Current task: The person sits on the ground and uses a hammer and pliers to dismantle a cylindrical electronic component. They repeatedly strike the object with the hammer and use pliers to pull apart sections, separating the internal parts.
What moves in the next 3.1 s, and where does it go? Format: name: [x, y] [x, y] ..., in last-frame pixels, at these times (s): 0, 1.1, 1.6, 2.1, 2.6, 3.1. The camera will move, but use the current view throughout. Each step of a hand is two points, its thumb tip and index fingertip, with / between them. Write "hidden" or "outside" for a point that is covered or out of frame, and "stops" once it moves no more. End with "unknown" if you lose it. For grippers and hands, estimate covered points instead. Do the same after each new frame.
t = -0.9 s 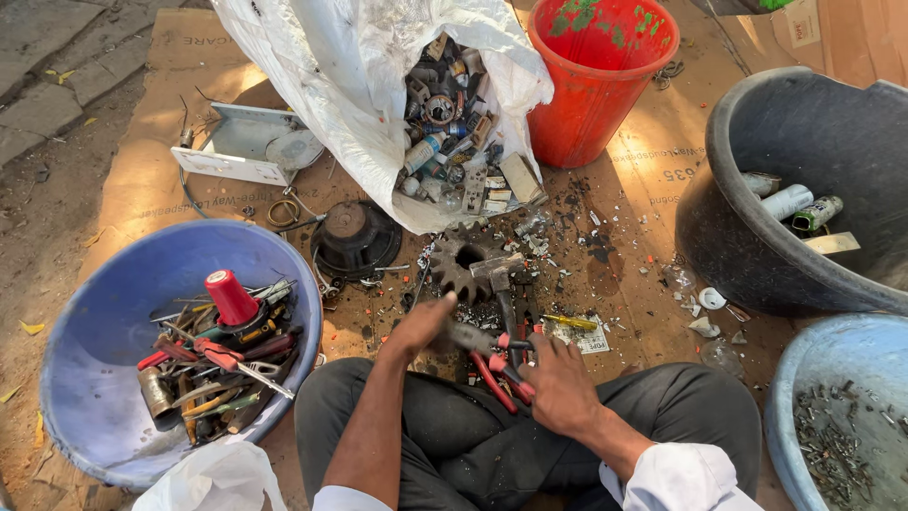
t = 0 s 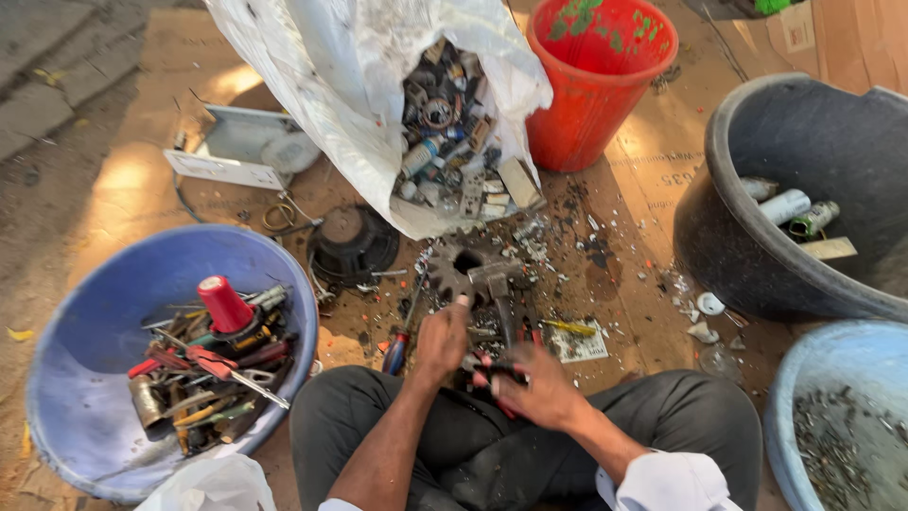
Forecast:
red-handled pliers: [499, 372] [511, 358] [510, 354] [512, 358] [509, 362] [512, 373]
left hand: [457, 294]/[463, 324] [504, 316]/[488, 341] [504, 318]/[488, 340] [508, 320]/[490, 342] [502, 313]/[486, 335] [512, 322]/[492, 342]
right hand: [497, 385]/[502, 357] [503, 353]/[510, 342] [504, 350]/[511, 334] [502, 361]/[510, 356] [503, 367]/[499, 342] [510, 364]/[513, 364]

